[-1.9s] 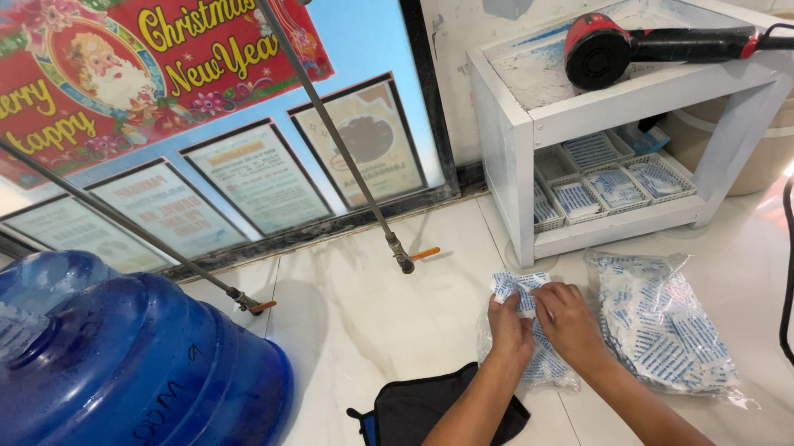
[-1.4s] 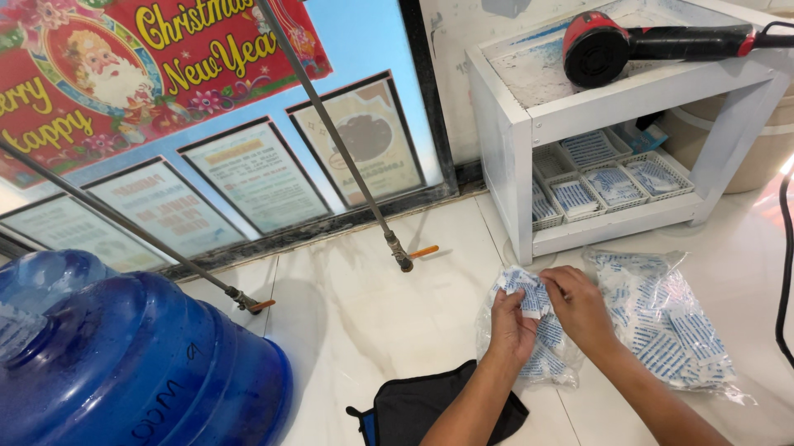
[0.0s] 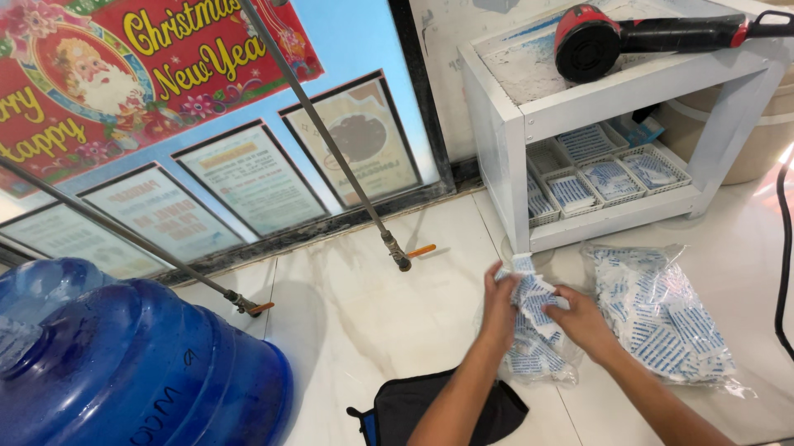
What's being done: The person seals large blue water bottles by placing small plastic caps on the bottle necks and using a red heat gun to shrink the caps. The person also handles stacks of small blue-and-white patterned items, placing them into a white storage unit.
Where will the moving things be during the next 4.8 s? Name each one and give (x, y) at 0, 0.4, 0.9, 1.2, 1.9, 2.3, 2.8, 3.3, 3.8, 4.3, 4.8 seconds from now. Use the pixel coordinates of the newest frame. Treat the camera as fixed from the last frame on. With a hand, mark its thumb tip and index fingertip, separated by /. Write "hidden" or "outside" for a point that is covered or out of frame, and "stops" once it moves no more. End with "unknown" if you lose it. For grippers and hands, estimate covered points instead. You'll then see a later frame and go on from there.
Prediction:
left hand: (517, 283)/(509, 269) (521, 278)/(527, 280) (524, 279)/(528, 280) (518, 287)/(523, 282) (518, 296)/(520, 287) (520, 288)/(520, 289) (518, 293)/(517, 291) (517, 292)/(520, 287) (516, 288)/(521, 283) (510, 287)/(515, 280) (516, 282)/(516, 274)
right hand: (543, 308)/(539, 299) (541, 319)/(536, 306) (543, 311)/(537, 296) (539, 305)/(536, 290) (551, 289)/(550, 281) (553, 278)/(553, 273) (544, 286)/(540, 276) (530, 274)/(523, 258) (553, 290)/(553, 281) (556, 287)/(558, 284) (570, 287)/(566, 276)

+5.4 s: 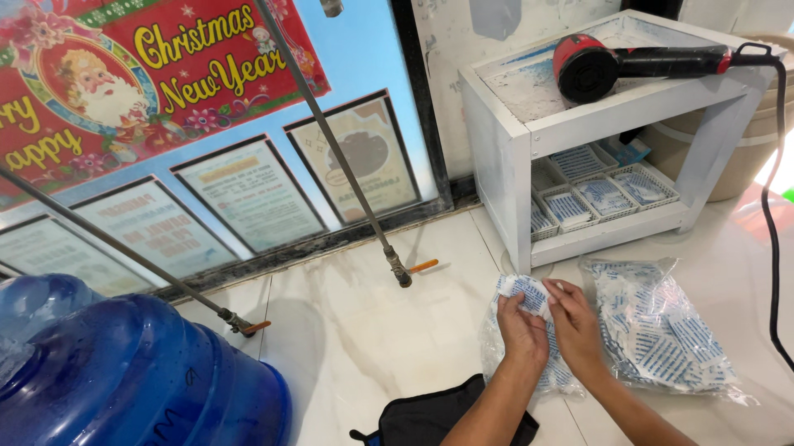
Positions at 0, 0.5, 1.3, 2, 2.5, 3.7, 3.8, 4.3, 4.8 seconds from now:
stack of blue-and-white seals: (525, 294) (527, 295) (533, 295) (651, 198) (631, 191) (635, 190) (636, 190) (645, 188) (645, 188)
small clear plastic bag of seals: (548, 361) (548, 361) (548, 361) (548, 361) (548, 361) (548, 361) (548, 361) (541, 339) (543, 353)
left hand: (522, 294)/(516, 283) (528, 295)/(523, 285) (540, 299)/(534, 289) (604, 243)/(590, 236) (537, 276)/(520, 264) (521, 293)/(504, 283) (514, 295)/(498, 286) (510, 341)/(512, 331) (514, 334)/(508, 311)
right hand: (556, 298)/(551, 278) (550, 296)/(552, 282) (555, 286)/(553, 270) (648, 209)/(653, 196) (622, 210)/(614, 194) (624, 196)/(601, 180) (623, 191)/(602, 181) (577, 249)/(571, 246) (549, 331)/(537, 301)

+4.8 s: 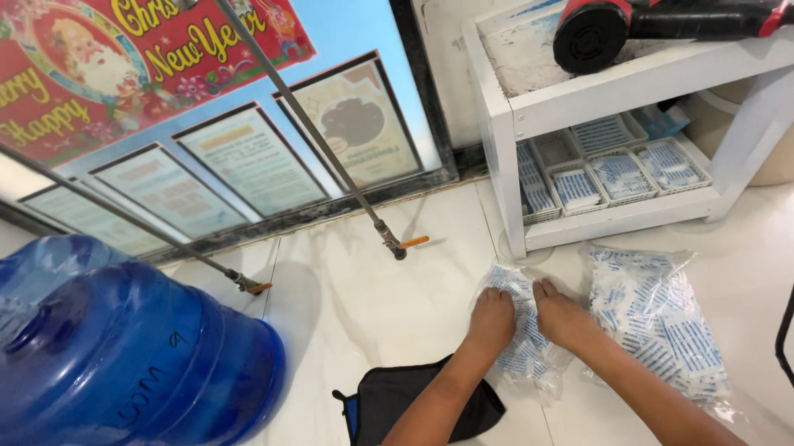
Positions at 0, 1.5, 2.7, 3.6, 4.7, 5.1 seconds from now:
stack of blue-and-white seals: (521, 304) (527, 308) (542, 308) (522, 307) (527, 316) (523, 309)
left hand: (507, 312)/(504, 288) (518, 309)/(530, 300) (535, 306)/(532, 283) (517, 299)/(517, 291) (513, 319)/(520, 294) (515, 314)/(517, 293)
right hand: (544, 311)/(536, 280) (540, 345)/(539, 314) (548, 312)/(546, 288) (536, 298)/(532, 295) (534, 337)/(541, 296) (529, 322)/(538, 292)

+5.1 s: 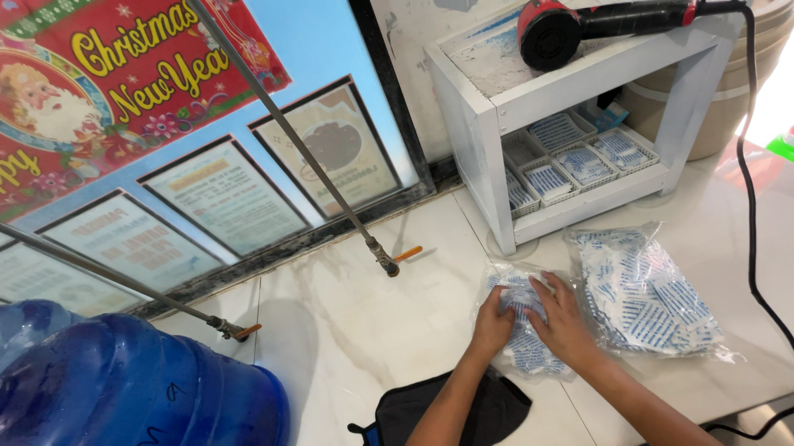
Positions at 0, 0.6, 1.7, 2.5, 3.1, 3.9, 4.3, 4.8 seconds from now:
stack of blue-and-white seals: (521, 301) (525, 303) (525, 301) (527, 287) (540, 270) (545, 246) (555, 235) (581, 194)
left hand: (514, 309)/(512, 288) (513, 309)/(515, 293) (517, 316)/(520, 287) (522, 281)/(512, 265) (527, 274)/(512, 264) (523, 257)/(527, 245) (542, 247)/(535, 236) (559, 235)/(542, 226)
right hand: (530, 313)/(534, 280) (532, 301)/(531, 286) (541, 319)/(534, 291) (540, 280)/(537, 273) (540, 270)/(541, 260) (550, 250)/(549, 237) (562, 248)/(560, 229) (588, 201)/(587, 186)

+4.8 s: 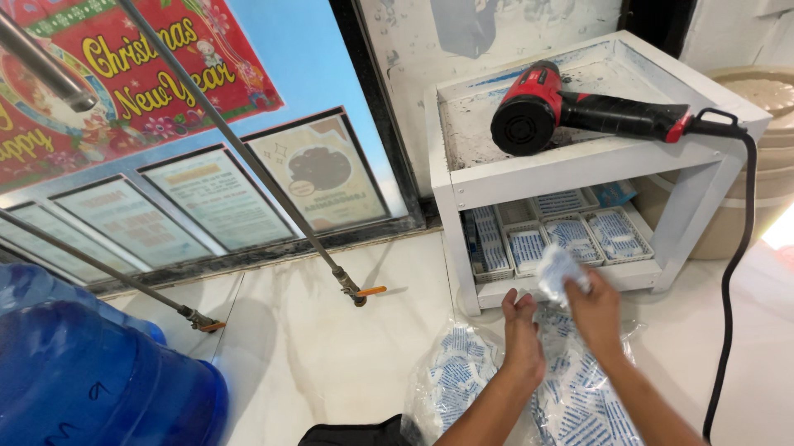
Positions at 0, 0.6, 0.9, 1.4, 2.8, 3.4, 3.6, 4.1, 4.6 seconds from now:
stack of blue-and-white seals: (560, 270) (563, 237) (564, 241) (569, 240) stops
small clear plastic bag of seals: (462, 377) (462, 377) (462, 377) (462, 377) (472, 407) (474, 415) (473, 414) (473, 429) (473, 433)
left hand: (530, 306)/(518, 290) (473, 337)/(463, 310) (480, 334)/(477, 313) (577, 287)/(572, 263) (454, 386)/(452, 355) (468, 389)/(468, 354) (473, 382)/(467, 355) (470, 426)/(474, 393) (472, 435)/(477, 413)
right hand: (569, 278)/(573, 261) (565, 254)/(566, 229) (577, 265)/(567, 221) (571, 245)/(565, 229) (476, 373)/(463, 350) (492, 390)/(482, 369) (484, 383)/(483, 346) (482, 413)/(484, 377) (492, 436)/(487, 414)

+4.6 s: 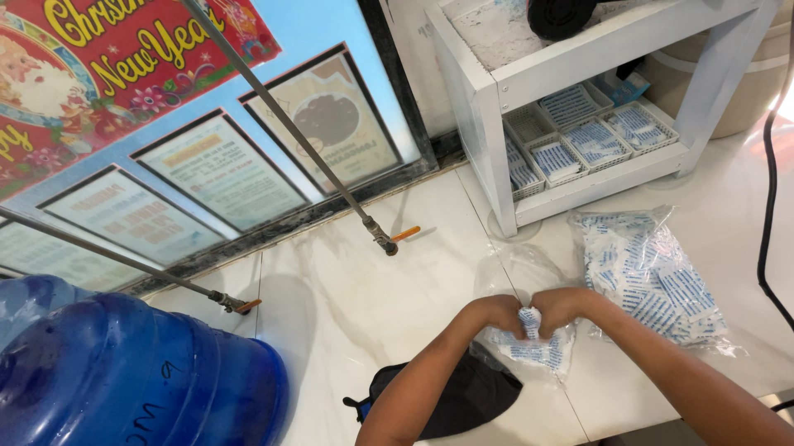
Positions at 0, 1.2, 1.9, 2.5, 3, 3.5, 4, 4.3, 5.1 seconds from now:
stack of blue-and-white seals: (530, 320) (521, 289) (537, 270) (544, 260) (545, 265) (534, 280) (527, 288) (527, 288) (516, 287)
left hand: (527, 344)/(524, 326) (508, 294)/(506, 266) (503, 295)/(502, 281) (535, 337)/(537, 317) (547, 343)/(548, 328) (543, 350)/(542, 314) (539, 357)/(532, 316) (544, 362)/(550, 336) (514, 294)/(510, 281)
right hand: (547, 340)/(534, 324) (536, 296)/(529, 269) (558, 262)/(557, 255) (561, 256)/(554, 251) (556, 261)/(551, 256) (528, 269)/(529, 256) (538, 289)/(529, 275) (573, 335)/(545, 322) (548, 305)/(544, 279)

